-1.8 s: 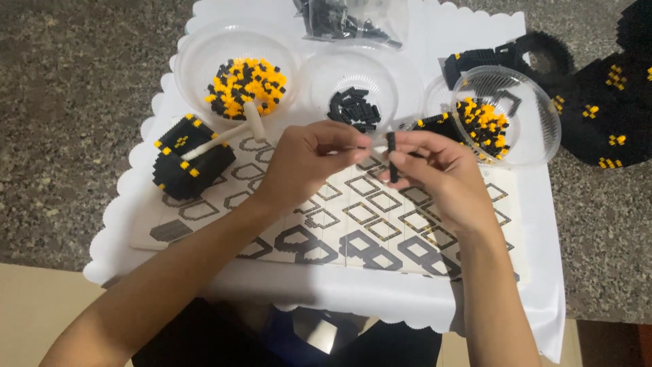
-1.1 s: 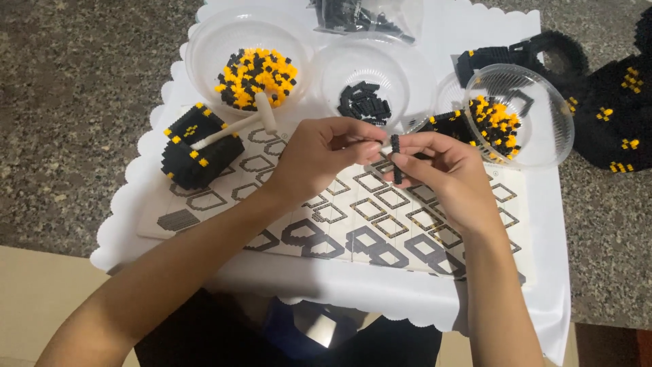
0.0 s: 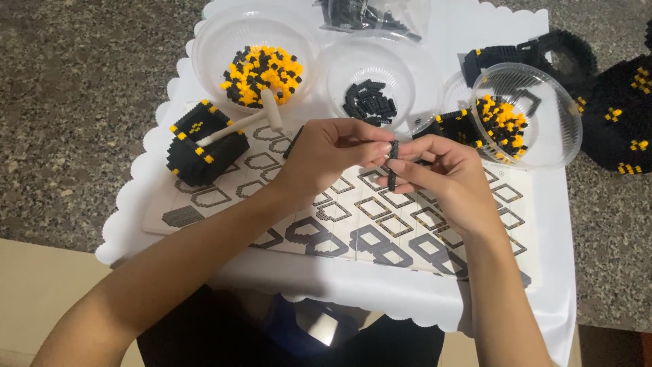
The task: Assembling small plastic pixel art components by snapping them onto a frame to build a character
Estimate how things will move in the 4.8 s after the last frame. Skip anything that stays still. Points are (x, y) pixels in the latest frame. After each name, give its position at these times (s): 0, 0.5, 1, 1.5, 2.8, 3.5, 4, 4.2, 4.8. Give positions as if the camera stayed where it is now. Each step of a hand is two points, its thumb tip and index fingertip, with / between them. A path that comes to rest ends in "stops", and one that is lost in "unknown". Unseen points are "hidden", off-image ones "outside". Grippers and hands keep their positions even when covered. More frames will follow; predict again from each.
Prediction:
black brick strip assembly: (393, 165) (393, 167) (397, 164) (399, 168) (396, 156) (375, 167) (374, 172) (377, 166) (373, 176)
small white mallet: (252, 118) (252, 118) (252, 118) (252, 118) (252, 118) (252, 118) (257, 110) (300, 115) (354, 167)
left hand: (385, 149)/(391, 137) (388, 151)/(391, 141) (391, 153)/(391, 134) (393, 158)/(396, 140) (385, 148)/(387, 131) (235, 131)/(219, 99) (253, 120)/(257, 112) (294, 130)/(308, 113) (340, 173)/(344, 169)
right hand: (394, 167)/(392, 156) (393, 169)/(392, 156) (399, 163)/(394, 149) (396, 167)/(390, 152) (408, 156)/(412, 144) (381, 167)/(384, 161) (379, 174)/(377, 163) (382, 170)/(378, 160) (378, 179)/(372, 167)

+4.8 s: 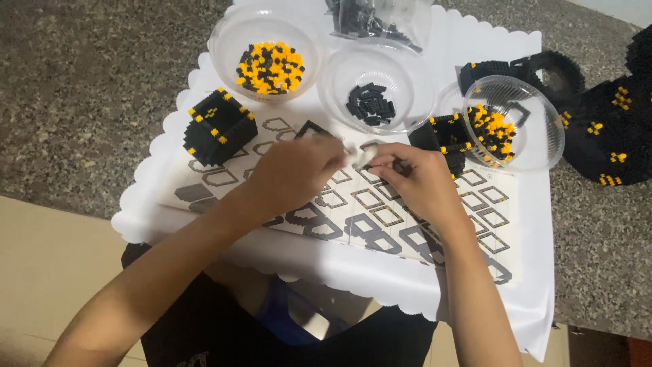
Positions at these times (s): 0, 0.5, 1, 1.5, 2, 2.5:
small white mallet: (351, 156) (355, 157) (361, 140) (359, 145) (352, 159) (196, 65)
left hand: (339, 160)/(342, 157) (341, 164)/(345, 161) (351, 152)/(353, 145) (347, 156)/(349, 152) (343, 167)/(343, 162) (215, 74)/(196, 72)

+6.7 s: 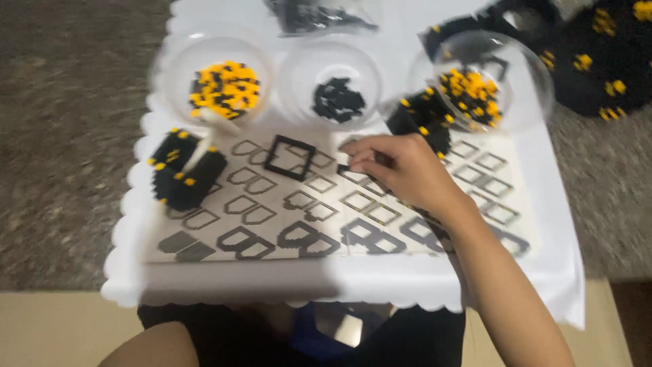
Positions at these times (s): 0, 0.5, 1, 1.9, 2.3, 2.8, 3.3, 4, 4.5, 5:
black brick strip assembly: (348, 168) (351, 164) (355, 160) (362, 144) (355, 145) (359, 140) (360, 143) (358, 143) (358, 145) (362, 133)
right hand: (357, 169)/(349, 158) (355, 166)/(350, 158) (361, 163)/(353, 150) (367, 150)/(361, 126) (366, 147)/(363, 124) (373, 135)/(373, 119) (371, 136)/(374, 117) (372, 135)/(377, 120) (370, 138)/(375, 124) (376, 129)/(381, 119)

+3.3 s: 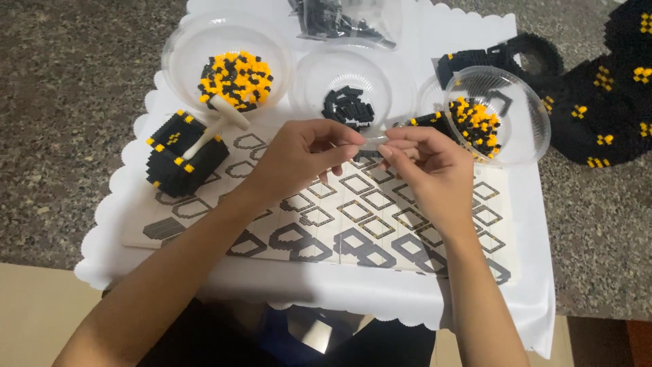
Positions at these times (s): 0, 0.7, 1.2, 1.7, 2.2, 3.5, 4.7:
black brick strip assembly: (369, 155) (367, 154) (366, 156) (372, 146) (366, 152) (394, 151) (388, 163)
long black brick: hidden hidden hidden hidden hidden (350, 101) (377, 143)
left hand: (355, 152)/(357, 145) (353, 151)/(358, 143) (351, 152)/(357, 145) (354, 153)/(360, 137) (353, 152)/(358, 138) (357, 108)/(357, 106) (366, 148)/(370, 137)
right hand: (380, 150)/(386, 132) (382, 149)/(388, 135) (379, 152)/(386, 138) (386, 143)/(392, 135) (374, 156)/(379, 140) (397, 139)/(395, 126) (384, 153)/(386, 132)

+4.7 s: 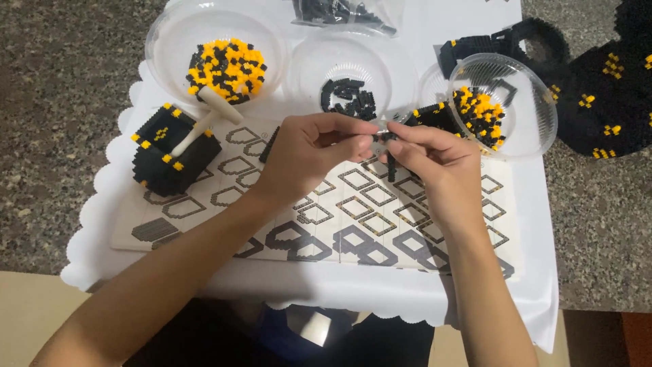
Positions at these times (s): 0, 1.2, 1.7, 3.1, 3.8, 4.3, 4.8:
black brick strip assembly: (391, 158) (381, 159) (351, 170) (355, 181) (362, 178) (361, 176) (357, 182)
small white mallet: (207, 120) (207, 120) (207, 120) (354, 162) (344, 186) (347, 182) (353, 170)
long black brick: (380, 137) (374, 138) (342, 179) (345, 191) stops
left hand: (368, 142)/(372, 131) (367, 141)/(374, 133) (177, 131)/(176, 121) (333, 182)/(343, 170) (321, 198)/(334, 188) (328, 195)/(341, 184) (333, 191)/(345, 178)
right hand: (387, 146)/(389, 124) (383, 149)/(387, 129) (365, 169)/(362, 158) (377, 180)/(362, 156) stops

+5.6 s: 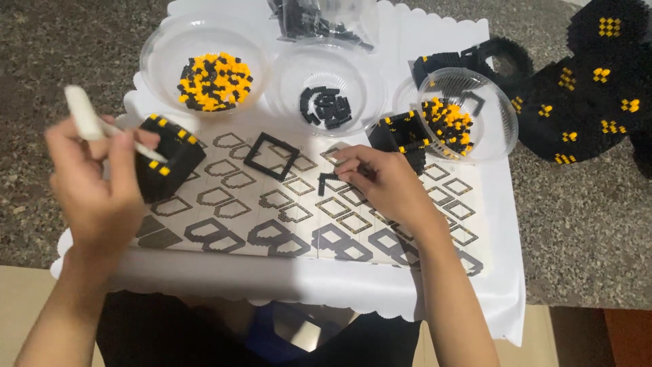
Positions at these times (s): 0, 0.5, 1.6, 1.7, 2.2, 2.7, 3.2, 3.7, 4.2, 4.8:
black brick strip assembly: (329, 177) (328, 178) (330, 176) (339, 183) (345, 160) (352, 137) (387, 110) (393, 110) (384, 114) (376, 116)
small white mallet: (104, 127) (125, 147) (191, 149) stops
black and yellow brick box: (168, 158) (165, 167) (157, 169) stops
long black brick: (321, 188) (320, 188) (322, 186) (324, 183) (331, 166) (340, 147) (375, 115) (382, 112) (372, 117) (364, 115)
left hand: (121, 133)/(101, 122) (158, 159)/(156, 155) (326, 218)/(326, 210) (341, 190)/(343, 176) (337, 161)/(341, 148) (329, 142)/(338, 135) (337, 154)/(323, 137) (323, 153)/(324, 137) (332, 152)/(329, 141) (338, 144)/(333, 137)
right hand: (350, 176)/(336, 159) (345, 176)/(335, 161) (346, 173)/(334, 161) (343, 174)/(331, 162) (348, 162)/(345, 148) (362, 140)/(367, 125) (397, 122)/(395, 97) (399, 122)/(399, 102) (389, 124)/(389, 106) (379, 128)/(382, 109)

